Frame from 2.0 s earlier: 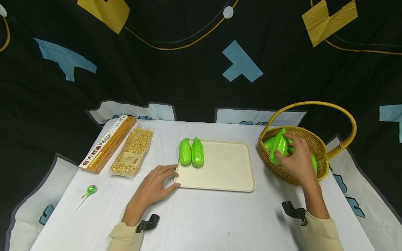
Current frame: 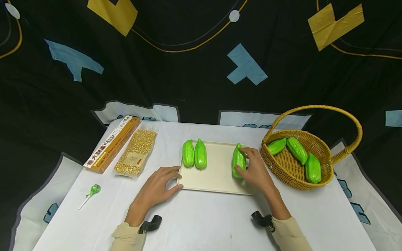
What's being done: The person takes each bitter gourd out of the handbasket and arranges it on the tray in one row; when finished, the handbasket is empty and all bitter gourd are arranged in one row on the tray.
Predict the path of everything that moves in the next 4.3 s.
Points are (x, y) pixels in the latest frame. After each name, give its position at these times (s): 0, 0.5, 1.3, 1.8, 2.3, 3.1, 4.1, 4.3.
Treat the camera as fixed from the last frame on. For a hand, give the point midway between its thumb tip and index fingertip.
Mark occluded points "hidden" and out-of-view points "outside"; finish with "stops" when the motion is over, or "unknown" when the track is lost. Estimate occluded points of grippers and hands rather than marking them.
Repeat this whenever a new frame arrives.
green bitter gourd: (239, 162) (229, 162) (221, 158) (216, 156) (214, 156) stops
right hand: (233, 157) (224, 157) (214, 153) (210, 151) (207, 150) (208, 148) (229, 144) (234, 144)

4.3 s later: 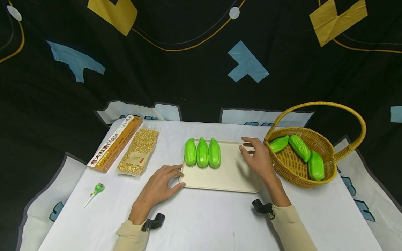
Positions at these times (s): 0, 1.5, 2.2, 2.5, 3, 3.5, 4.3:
right hand: (236, 143) (256, 141) (266, 141) (270, 141) (275, 141) stops

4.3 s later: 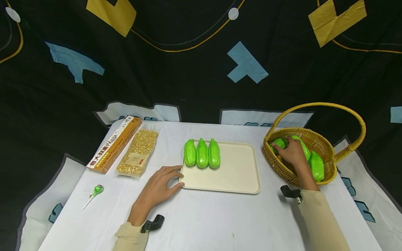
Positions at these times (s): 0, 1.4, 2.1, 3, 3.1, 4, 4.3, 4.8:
green bitter gourd: (279, 144) (280, 145) (281, 146) (285, 145) (285, 145) (278, 148) (272, 151) (262, 155)
right hand: (274, 141) (274, 144) (276, 145) (280, 143) (280, 143) (273, 147) (267, 150) (257, 155)

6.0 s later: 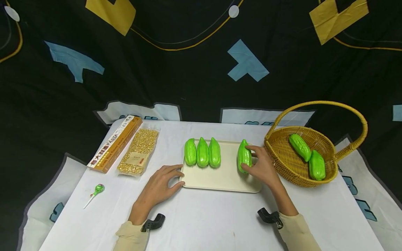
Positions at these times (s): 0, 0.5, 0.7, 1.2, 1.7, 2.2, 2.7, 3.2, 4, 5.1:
green bitter gourd: (244, 157) (236, 155) (232, 154) (229, 155) stops
right hand: (240, 155) (230, 153) (227, 152) (224, 154) (222, 153) (221, 152) (223, 150) (230, 145) (255, 141) (289, 142)

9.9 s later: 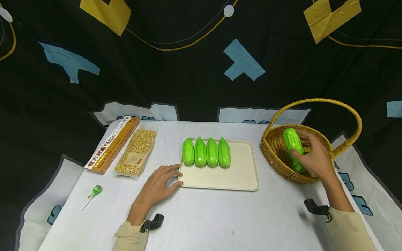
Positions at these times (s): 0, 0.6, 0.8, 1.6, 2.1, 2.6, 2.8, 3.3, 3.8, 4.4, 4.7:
green bitter gourd: (293, 144) (285, 147) (281, 148) (267, 151) (257, 154) (251, 154) (248, 155) (242, 157) (239, 156) (236, 154) (236, 154)
right hand: (288, 140) (280, 143) (277, 144) (263, 147) (253, 149) (246, 149) (243, 150) (237, 151) (233, 150) stops

